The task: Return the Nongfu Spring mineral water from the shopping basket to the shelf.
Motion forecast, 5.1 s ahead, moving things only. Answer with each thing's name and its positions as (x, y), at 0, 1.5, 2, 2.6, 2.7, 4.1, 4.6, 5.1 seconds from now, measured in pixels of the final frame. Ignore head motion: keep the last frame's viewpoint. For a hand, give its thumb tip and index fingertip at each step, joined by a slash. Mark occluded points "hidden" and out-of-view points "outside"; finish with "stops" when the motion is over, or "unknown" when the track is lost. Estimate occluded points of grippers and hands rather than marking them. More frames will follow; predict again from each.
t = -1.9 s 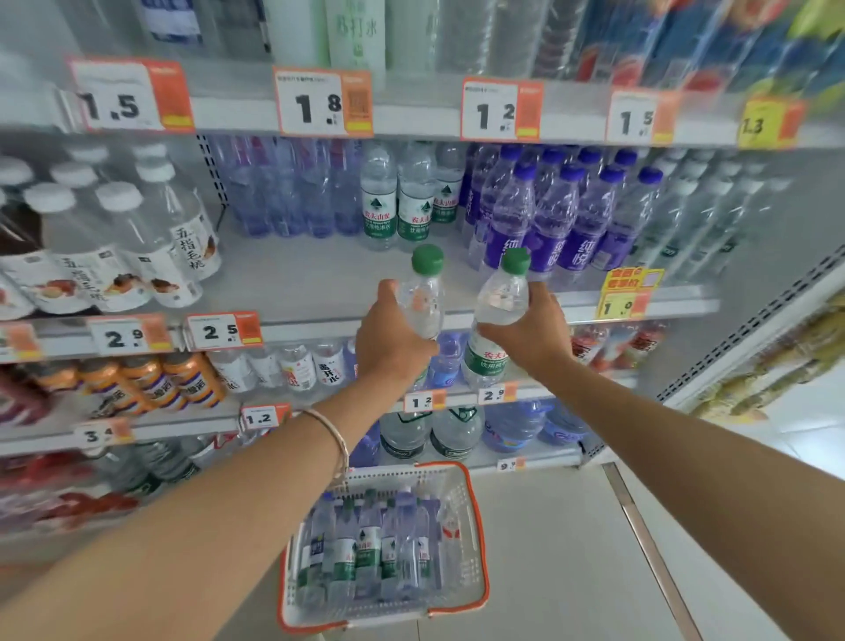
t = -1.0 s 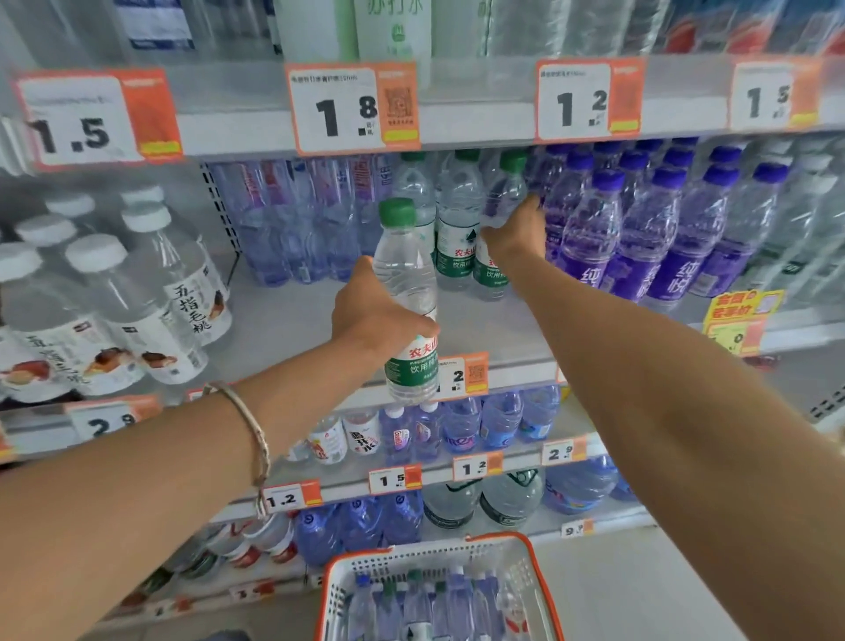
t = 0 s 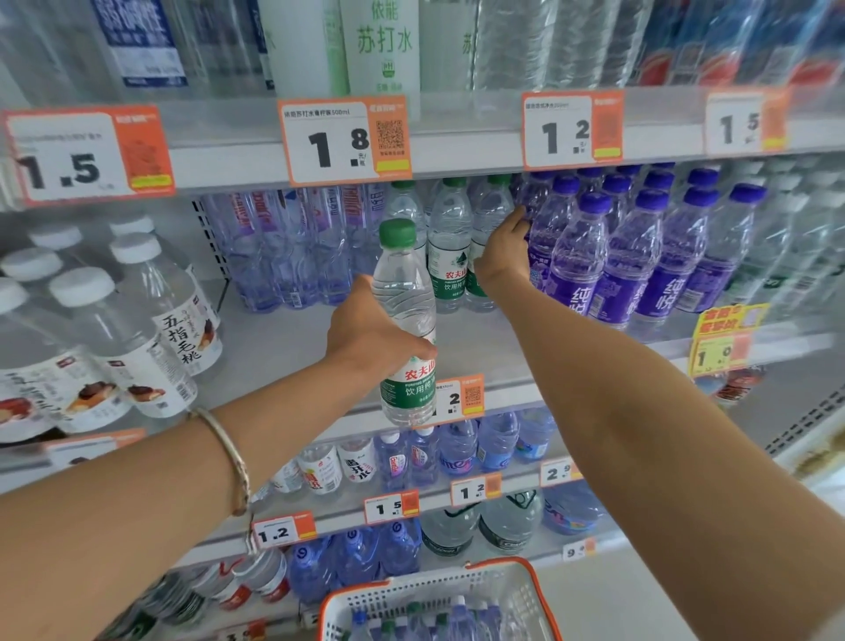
green-capped Nongfu Spring water bottle: (405, 321) (502, 265) (504, 258) (502, 257) (504, 258) hidden hidden hidden
left hand: (438, 350)/(392, 296) (525, 290)/(482, 249) (527, 278)/(480, 242) (530, 279)/(478, 244) (530, 285)/(477, 247) (424, 608)/(414, 594) (401, 636)/(394, 632) outside
right hand: (486, 266)/(527, 210) (521, 438)/(504, 348) (517, 439)/(503, 348) (519, 439)/(504, 346) (518, 439)/(503, 347) (454, 634)/(461, 602) (418, 630)/(423, 599) (427, 629)/(432, 602)

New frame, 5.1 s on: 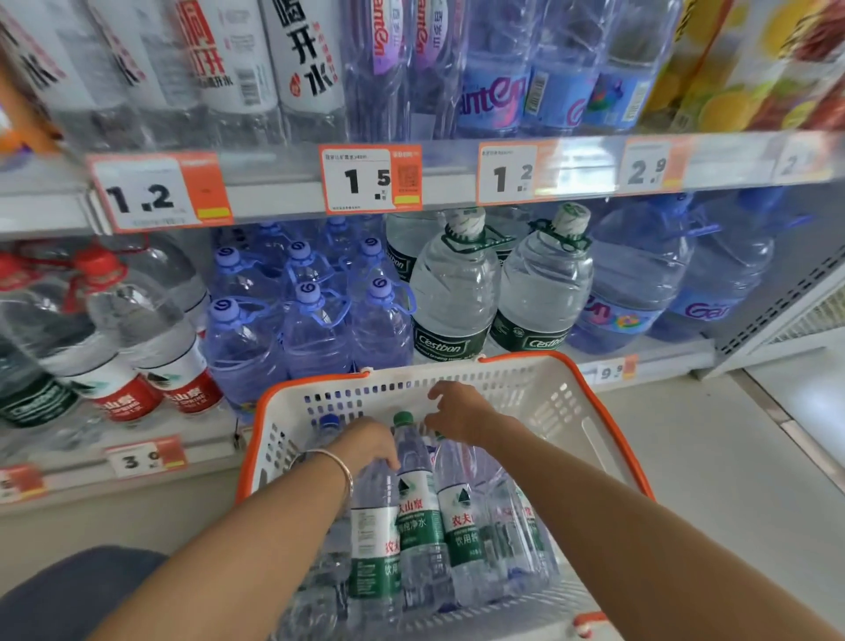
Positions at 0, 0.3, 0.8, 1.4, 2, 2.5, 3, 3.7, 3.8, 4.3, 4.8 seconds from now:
green-capped Nongfu Spring water bottle: (375, 535) (374, 484) (347, 379) (336, 345) (393, 152) hidden hidden outside outside outside outside
green-capped Nongfu Spring water bottle: (419, 509) (419, 509) (418, 511) (418, 496) (481, 230) outside hidden hidden hidden hidden hidden
left hand: (398, 465)/(372, 455) (400, 435)/(365, 399) (371, 340)/(339, 318) (373, 303)/(334, 274) (443, 66)/outside unknown
right hand: (426, 422)/(431, 398) (421, 398)/(425, 377) (388, 443)/(402, 435) (382, 460)/(414, 402) (438, 218)/(483, 132) outside unknown

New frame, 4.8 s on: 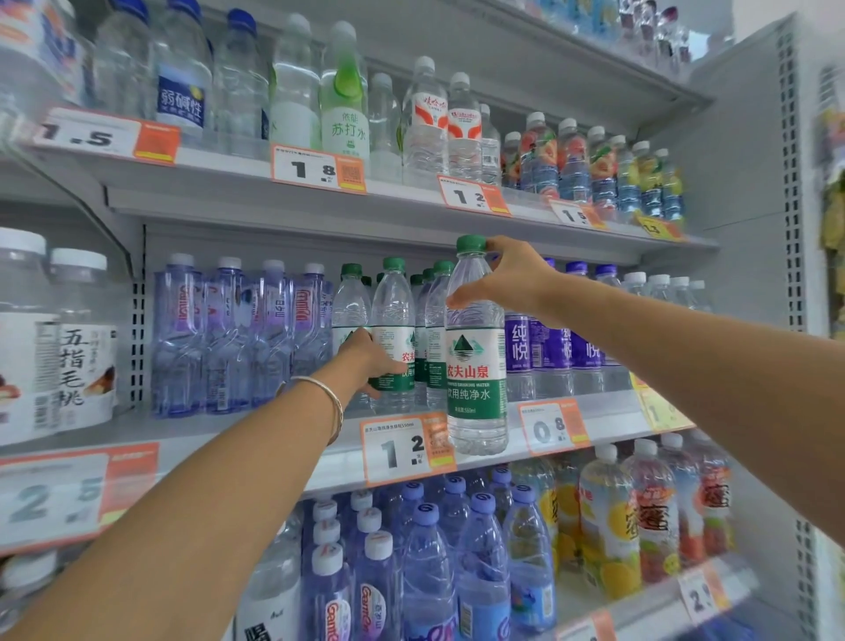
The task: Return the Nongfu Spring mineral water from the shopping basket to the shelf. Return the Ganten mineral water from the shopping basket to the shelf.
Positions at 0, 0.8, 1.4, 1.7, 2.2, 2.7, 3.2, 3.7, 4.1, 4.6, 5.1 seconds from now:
green-capped Nongfu Spring water bottle: (393, 337) (412, 338) stops
green-capped Nongfu Spring water bottle: (475, 346) (463, 337) (359, 330) stops
left hand: (410, 373)/(379, 349) (355, 380)/(344, 367) (286, 421)/(268, 409) (285, 425)/(270, 412) (287, 421)/(274, 412) (264, 359)/(261, 385) (369, 529)/(356, 544) outside outside outside outside
right hand: (447, 298)/(467, 250) (433, 290)/(453, 242) (329, 306)/(366, 254) (336, 312)/(357, 243) (338, 327)/(362, 253) (365, 344)/(366, 316) (438, 535)/(432, 531) outside outside outside outside

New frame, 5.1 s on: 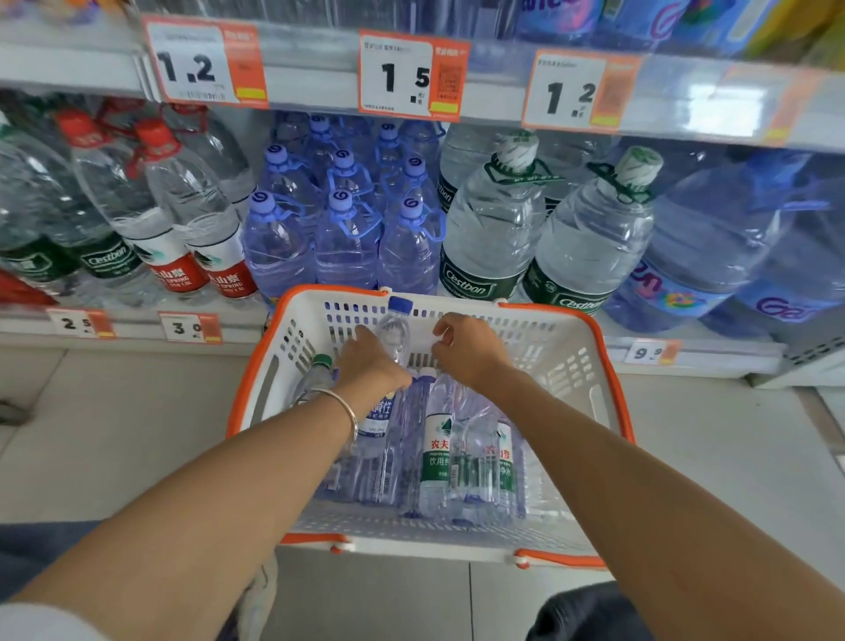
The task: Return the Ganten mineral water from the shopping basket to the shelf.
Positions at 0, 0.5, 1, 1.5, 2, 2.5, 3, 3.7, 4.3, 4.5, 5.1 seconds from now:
blue-capped water bottle with dark blue label: (383, 377) (459, 331) (470, 339) (460, 332) (449, 337) (475, 270) (478, 122) hidden hidden hidden hidden
white-capped water bottle with red and white label: (551, 444) (551, 444) (551, 444) (547, 443) (541, 444) (566, 439) (555, 229) hidden hidden hidden hidden
left hand: (407, 387)/(354, 330) (473, 335)/(422, 287) (482, 349)/(438, 296) (469, 347)/(428, 290) (461, 350)/(422, 291) (486, 290)/(443, 225) (508, 175)/(458, 115) unknown
right hand: (440, 346)/(436, 334) (533, 370)/(545, 354) (520, 425)/(559, 401) (520, 421)/(560, 402) (532, 426)/(548, 416) (531, 406)/(596, 377) (540, 220)/(600, 184) unknown

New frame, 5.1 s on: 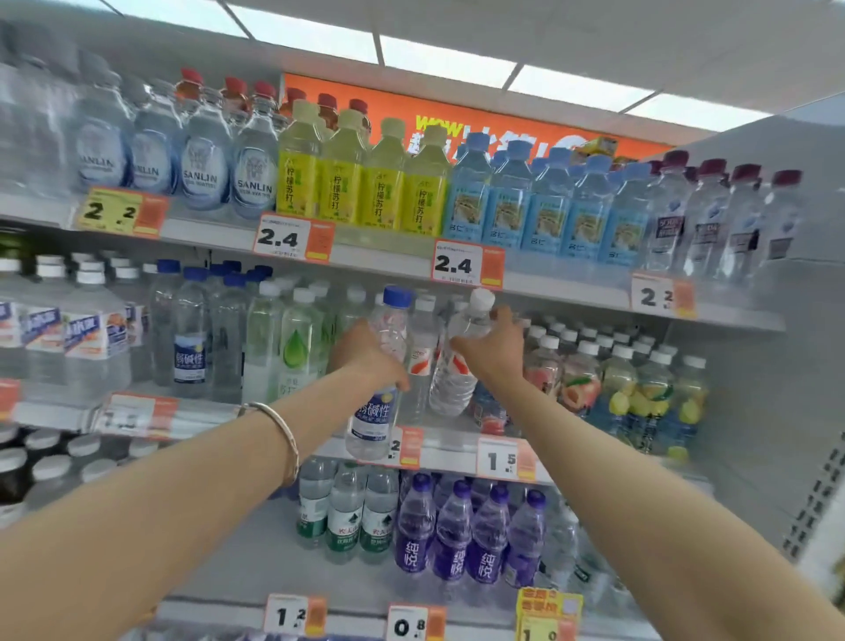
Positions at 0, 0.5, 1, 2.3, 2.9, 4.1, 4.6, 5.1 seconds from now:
blue-capped water bottle with dark blue label: (380, 374) (385, 380) (363, 395) (115, 316) (130, 319) (128, 328) hidden hidden
left hand: (416, 392)/(387, 348) (410, 397)/(382, 355) (385, 406)/(357, 368) (149, 333)/(120, 290) (158, 340)/(134, 305) (160, 504)/(154, 504) outside outside
right hand: (453, 346)/(485, 317) (435, 352)/(468, 333) (436, 353)/(475, 336) (211, 323)/(218, 287) (200, 331)/(204, 300) (214, 522)/(216, 497) outside outside

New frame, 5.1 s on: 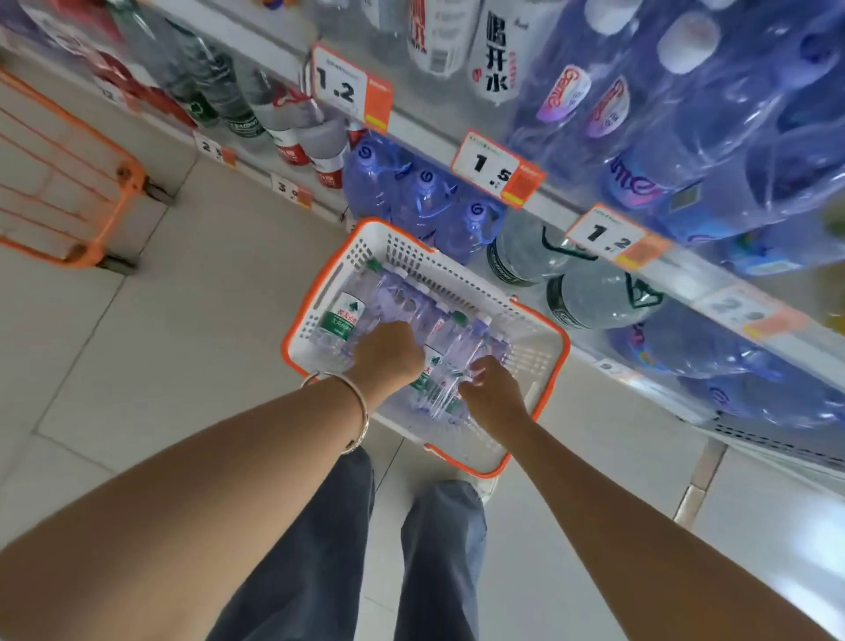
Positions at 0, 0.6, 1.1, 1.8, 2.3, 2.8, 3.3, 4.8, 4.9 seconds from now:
white-capped purple-tinted Ganten water bottle: (462, 363) (458, 365) (475, 368) (483, 376) (490, 375) (507, 347) (705, 351) hidden hidden
green-capped Nongfu Spring water bottle: (433, 359) (433, 359) (433, 359) (441, 354) (427, 356) (422, 295) (419, 248) hidden hidden
left hand: (411, 344)/(401, 350) (404, 363)/(393, 348) (378, 347)/(367, 332) (453, 359)/(424, 334) (447, 365)/(412, 333) (439, 314)/(424, 275) (467, 288)/(440, 191) unknown
right hand: (462, 384)/(469, 368) (434, 355)/(490, 354) (450, 366)/(500, 354) (455, 376)/(505, 361) (463, 373)/(512, 357) (476, 359)/(536, 336) (591, 373)/(841, 312) unknown

